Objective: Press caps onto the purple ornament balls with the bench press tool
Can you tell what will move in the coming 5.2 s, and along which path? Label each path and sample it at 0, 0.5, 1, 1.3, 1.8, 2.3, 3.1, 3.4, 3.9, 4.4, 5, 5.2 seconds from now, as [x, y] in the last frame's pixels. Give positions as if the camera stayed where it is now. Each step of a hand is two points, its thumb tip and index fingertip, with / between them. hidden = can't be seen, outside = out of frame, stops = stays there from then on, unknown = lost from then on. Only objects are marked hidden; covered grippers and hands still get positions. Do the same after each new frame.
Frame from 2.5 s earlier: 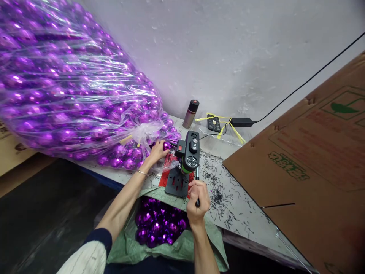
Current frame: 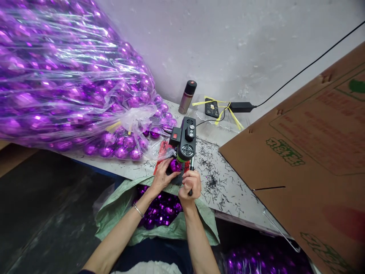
black press lever handle: [190, 189] [199, 186] [193, 188] [193, 188] [203, 182] [200, 185] [194, 188] [191, 189] [190, 189] [197, 188] stops
purple ornament ball: hidden hidden hidden [158, 130] [167, 163] [174, 164] [177, 166] [176, 167] [176, 165] [176, 165] hidden hidden
left hand: [178, 170]/[174, 159] [177, 177]/[174, 164] [157, 134]/[153, 131] [161, 134]/[156, 127] [169, 162]/[165, 155] [177, 170]/[172, 157] [178, 172]/[175, 159] [178, 172]/[176, 159] [178, 172]/[175, 159] [180, 172]/[176, 158] [156, 172]/[160, 163] [150, 139]/[152, 130]
right hand: [189, 180]/[181, 183] [195, 172]/[187, 181] [192, 176]/[184, 185] [192, 177]/[184, 185] [197, 164]/[190, 176] [196, 169]/[188, 179] [191, 176]/[183, 182] [189, 180]/[181, 182] [189, 181]/[181, 183] [195, 174]/[187, 181] stops

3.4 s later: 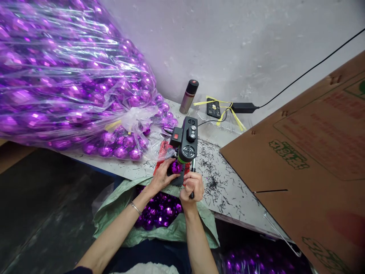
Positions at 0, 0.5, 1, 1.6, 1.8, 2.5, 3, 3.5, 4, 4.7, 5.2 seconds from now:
black press lever handle: [192, 191] [191, 191] [198, 191] [200, 188] [198, 190] [198, 190] [197, 189] [196, 190] [197, 191] [192, 191] [191, 191]
purple ornament ball: hidden hidden hidden hidden hidden [146, 146] [162, 163] [172, 164] [176, 166] stops
left hand: [178, 173]/[176, 160] [178, 173]/[176, 159] [180, 173]/[177, 158] [156, 173]/[160, 164] [150, 138]/[153, 130] [137, 140]/[146, 142] [159, 161]/[161, 160] [175, 170]/[169, 157] [178, 171]/[175, 158] stops
right hand: [190, 182]/[182, 184] [190, 183]/[182, 185] [197, 176]/[187, 183] [198, 172]/[188, 182] [196, 173]/[187, 182] [195, 174]/[187, 183] [196, 174]/[187, 184] [194, 175]/[186, 184] [194, 176]/[186, 183] [191, 182]/[182, 186] [190, 183]/[183, 186]

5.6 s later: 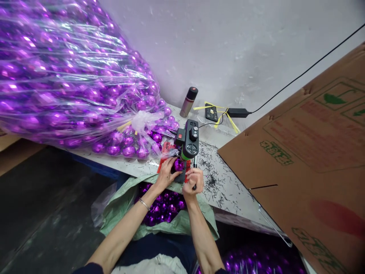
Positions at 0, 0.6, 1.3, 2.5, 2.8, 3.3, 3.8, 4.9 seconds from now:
black press lever handle: [194, 185] [207, 175] [198, 181] [204, 178] [203, 179] [202, 180] [195, 184] [192, 185]
purple ornament ball: hidden hidden [160, 137] [176, 163] [179, 163] stops
left hand: [180, 170]/[178, 158] [179, 175]/[177, 162] [161, 142]/[159, 136] [177, 168]/[172, 159] [179, 171]/[176, 159] stops
right hand: [194, 176]/[186, 180] [203, 161]/[195, 171] [197, 170]/[189, 178] [201, 163]/[193, 173] [200, 166]/[193, 174] [199, 167]/[192, 175] [194, 174]/[187, 179] [193, 176]/[185, 181]

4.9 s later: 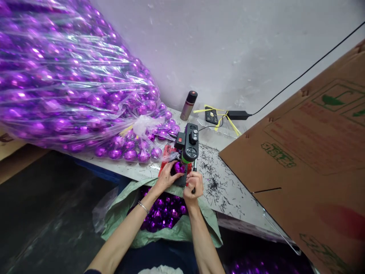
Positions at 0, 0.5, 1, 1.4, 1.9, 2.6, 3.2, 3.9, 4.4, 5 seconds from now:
black press lever handle: [193, 188] [202, 183] [201, 184] [201, 184] [200, 185] [201, 184] [200, 185] [196, 187] [195, 187] [203, 183]
purple ornament ball: [180, 167] [174, 195] hidden hidden hidden hidden hidden hidden hidden hidden
purple ornament ball: [156, 153] [156, 153] [156, 155] [161, 145] [163, 163] [168, 165] [180, 168] stops
left hand: [182, 172]/[178, 161] [169, 165]/[171, 156] [156, 158]/[156, 151] [163, 152]/[161, 137] [168, 163]/[167, 160] [167, 162]/[166, 157] [182, 173]/[178, 162] stops
right hand: [194, 179]/[187, 184] [200, 170]/[193, 179] [200, 170]/[192, 179] [199, 171]/[192, 180] [198, 173]/[191, 180] [199, 172]/[192, 179] [198, 173]/[191, 180] [194, 180]/[187, 183] [195, 180]/[187, 183] [200, 170]/[192, 178]

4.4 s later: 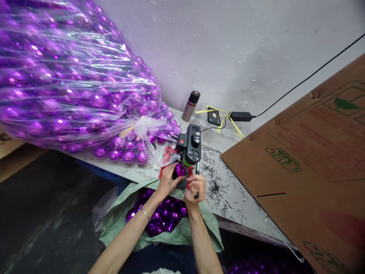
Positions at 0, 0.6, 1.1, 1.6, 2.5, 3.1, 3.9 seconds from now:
black press lever handle: [196, 192] [205, 189] [199, 190] [199, 190] [201, 190] [201, 191] [196, 192]
left hand: [183, 175]/[179, 163] [182, 174]/[178, 162] [169, 161]/[171, 154] [177, 149]/[173, 143] [178, 172]/[172, 162] [180, 174]/[177, 163] [180, 175]/[178, 164]
right hand: [196, 184]/[188, 187] [202, 175]/[193, 183] [198, 178]/[190, 185] [198, 178]/[190, 185] [198, 178]/[191, 183] [198, 178]/[191, 184] [196, 185]/[188, 187]

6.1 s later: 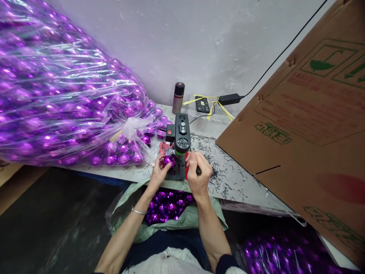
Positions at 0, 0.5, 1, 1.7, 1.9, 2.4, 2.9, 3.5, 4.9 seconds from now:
black press lever handle: [198, 170] [196, 174] [193, 179] [191, 181] [189, 182] [194, 177] [192, 178] [195, 175] [191, 180]
purple ornament ball: [169, 161] [175, 161] [177, 164] [177, 164] [177, 164] [175, 184] hidden hidden hidden
purple ornament ball: hidden hidden hidden hidden hidden hidden [148, 137] [164, 159] [177, 164]
left hand: [170, 161]/[166, 154] [177, 166]/[172, 156] [179, 169]/[174, 158] [179, 169]/[174, 159] [179, 169]/[174, 158] [175, 184]/[168, 166] [153, 138]/[151, 137] [165, 158]/[163, 152] [180, 168]/[174, 158]
right hand: [191, 155]/[187, 167] [190, 161]/[184, 170] [189, 168]/[183, 175] [188, 174]/[183, 178] [188, 174]/[182, 179] [191, 164]/[185, 174] [189, 167]/[183, 177] [190, 164]/[184, 173] [189, 173]/[182, 177]

